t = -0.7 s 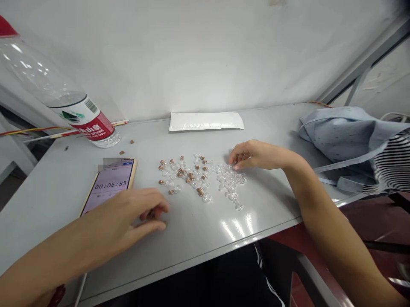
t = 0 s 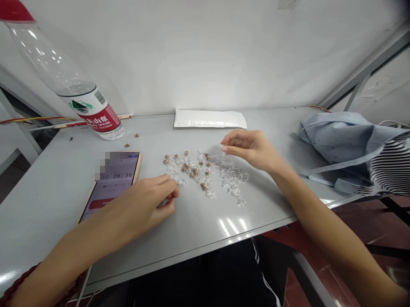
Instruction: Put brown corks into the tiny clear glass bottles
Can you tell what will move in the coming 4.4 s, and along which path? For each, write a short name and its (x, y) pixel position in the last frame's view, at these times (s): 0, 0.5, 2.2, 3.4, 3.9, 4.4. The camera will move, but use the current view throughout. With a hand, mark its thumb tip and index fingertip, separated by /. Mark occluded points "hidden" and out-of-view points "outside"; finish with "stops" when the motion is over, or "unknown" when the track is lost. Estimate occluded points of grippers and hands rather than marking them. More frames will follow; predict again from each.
tiny clear glass bottle: (223, 149) (197, 176) (210, 158) hidden hidden hidden
small brown cork: (172, 197) (192, 189) (207, 156) hidden hidden hidden
tiny clear glass bottle: hidden hidden hidden (228, 165) (212, 161) (197, 179)
small brown cork: hidden hidden hidden (180, 182) (183, 176) (193, 181)
left hand: (170, 196)/(169, 205) (188, 189)/(192, 192) (162, 190)/(166, 190) (180, 184)/(180, 190) (184, 177)/(181, 177) (191, 186)/(195, 180)
right hand: (222, 150)/(224, 148) (197, 173)/(195, 174) (218, 156)/(212, 160) (230, 168)/(229, 163) (212, 163)/(211, 161) (195, 187)/(190, 183)

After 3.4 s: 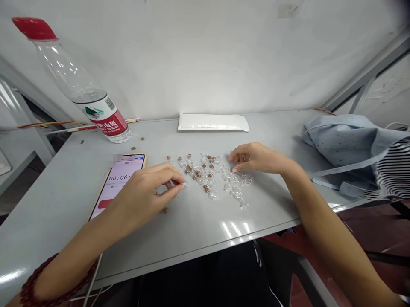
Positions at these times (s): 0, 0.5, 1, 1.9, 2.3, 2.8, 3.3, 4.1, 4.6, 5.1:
tiny clear glass bottle: (231, 167) (215, 164) (201, 181) (194, 187) (206, 165) hidden hidden hidden hidden hidden
small brown cork: (184, 183) (187, 178) (197, 182) (193, 184) (204, 165) hidden hidden hidden hidden hidden
tiny clear glass bottle: hidden hidden hidden hidden hidden hidden (223, 161) (198, 187) (200, 187) (201, 183)
left hand: (184, 185)/(184, 191) (188, 178)/(185, 178) (194, 187)/(199, 181) (193, 194)/(186, 187) (169, 202)/(171, 199) (166, 194)/(164, 204) (175, 195)/(172, 203) (193, 181)/(193, 185) (186, 178)/(198, 185) (189, 182)/(204, 183)
right hand: (233, 170)/(232, 165) (215, 166)/(214, 164) (198, 188)/(194, 184) (201, 190)/(195, 190) (210, 166)/(208, 167) (228, 160)/(229, 162) (228, 163)/(222, 162) (197, 196)/(196, 188) (200, 193)/(201, 186) (200, 187)/(202, 183)

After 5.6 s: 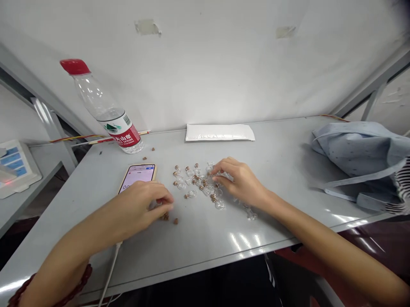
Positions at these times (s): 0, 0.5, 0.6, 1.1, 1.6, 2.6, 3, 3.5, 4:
tiny clear glass bottle: hidden hidden hidden (228, 184) (222, 179) (211, 207) (208, 198) (212, 175) hidden
small brown cork: hidden hidden hidden hidden (205, 207) (209, 210) (204, 202) (209, 175) hidden
left hand: (170, 204)/(168, 214) (184, 213)/(180, 224) (185, 210)/(181, 221) (195, 212)/(194, 222) (200, 206)/(205, 212) (206, 207)/(204, 214) (196, 201)/(198, 206) (170, 208)/(168, 212) (170, 206)/(169, 214)
right hand: (216, 178)/(214, 180) (222, 177)/(228, 181) (229, 182)/(235, 184) (231, 186)/(224, 185) (224, 184)/(221, 177) (214, 211)/(208, 203) (213, 203)/(211, 198) (221, 178)/(215, 176) (245, 187)/(240, 183)

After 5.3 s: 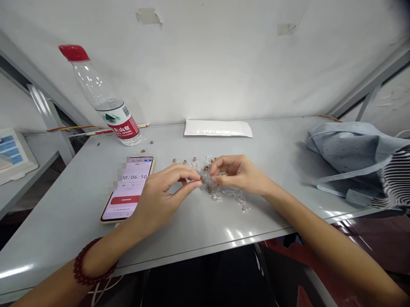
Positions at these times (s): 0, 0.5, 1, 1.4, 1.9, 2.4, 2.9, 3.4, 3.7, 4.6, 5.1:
tiny clear glass bottle: (211, 177) (207, 187) (210, 173) (220, 163) hidden hidden hidden hidden hidden hidden hidden
small brown cork: (201, 180) (205, 184) (208, 169) (218, 160) hidden hidden hidden hidden hidden hidden hidden
tiny clear glass bottle: hidden hidden hidden hidden hidden (248, 181) (249, 176) (248, 176) (244, 168) (211, 184) (207, 192)
small brown cork: hidden hidden hidden hidden hidden hidden hidden hidden hidden (200, 183) (205, 189)
left hand: (199, 180)/(200, 183) (200, 182)/(204, 187) (179, 174)/(189, 170) (163, 199)/(166, 199) (172, 194)/(170, 203) (180, 187)/(185, 191) (188, 196)/(188, 204) (192, 196)/(189, 206) (194, 197)/(190, 205) (197, 184)/(199, 183) (203, 189)/(207, 193)
right hand: (213, 182)/(212, 176) (207, 193)/(204, 188) (211, 176)/(211, 172) (222, 166)/(222, 166) (223, 167)/(221, 169) (248, 176)/(249, 175) (251, 177)/(251, 182) (249, 177)/(251, 176) (246, 169)/(245, 172) (211, 187)/(205, 188) (204, 198)/(199, 197)

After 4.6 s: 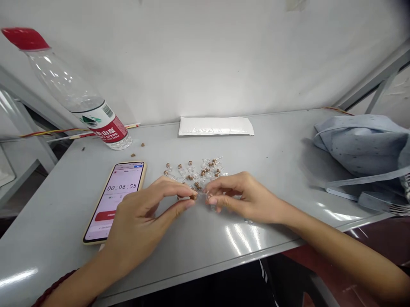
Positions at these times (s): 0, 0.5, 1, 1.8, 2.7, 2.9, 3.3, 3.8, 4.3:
tiny clear glass bottle: (208, 197) (202, 210) (200, 195) (212, 167) hidden hidden hidden hidden hidden
small brown cork: (193, 197) (200, 206) (197, 192) (210, 164) hidden hidden hidden hidden hidden
tiny clear glass bottle: hidden hidden hidden hidden hidden (248, 191) (236, 175) (206, 179) (199, 204)
left hand: (191, 199)/(193, 197) (197, 206)/(202, 211) (186, 200)/(196, 202) unknown
right hand: (206, 202)/(201, 201) (199, 220)/(193, 215) (204, 201)/(195, 197) (223, 170)/(210, 163) (233, 175)/(227, 167) (244, 197)/(247, 188) (241, 181)/(238, 184) (211, 181)/(205, 182) (197, 206)/(197, 205)

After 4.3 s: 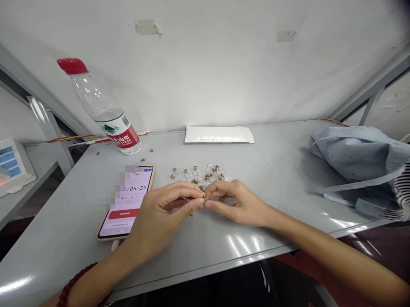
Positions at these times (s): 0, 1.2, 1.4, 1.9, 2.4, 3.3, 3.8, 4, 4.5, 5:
tiny clear glass bottle: (206, 203) (209, 191) (205, 201) (205, 212) (206, 214) (216, 179) (208, 178) hidden hidden hidden
small brown cork: (203, 201) (201, 215) (200, 217) (203, 211) (203, 213) (213, 175) (206, 177) (207, 177) hidden hidden
left hand: (201, 200)/(205, 205) (190, 233)/(186, 239) (195, 219)/(197, 226) (201, 208)/(200, 219) (208, 212)/(199, 223) (162, 208)/(165, 208) (163, 206)/(157, 218) (163, 205)/(160, 215) (168, 192)/(166, 201) (184, 200)/(184, 206)
right hand: (204, 205)/(204, 205) (209, 192)/(207, 194) (207, 204)/(204, 204) (209, 213)/(203, 212) (211, 213)/(203, 216) (221, 178)/(213, 181) (220, 180)/(209, 182) (219, 180)/(211, 180) (229, 180)/(239, 189) (247, 224)/(250, 210)

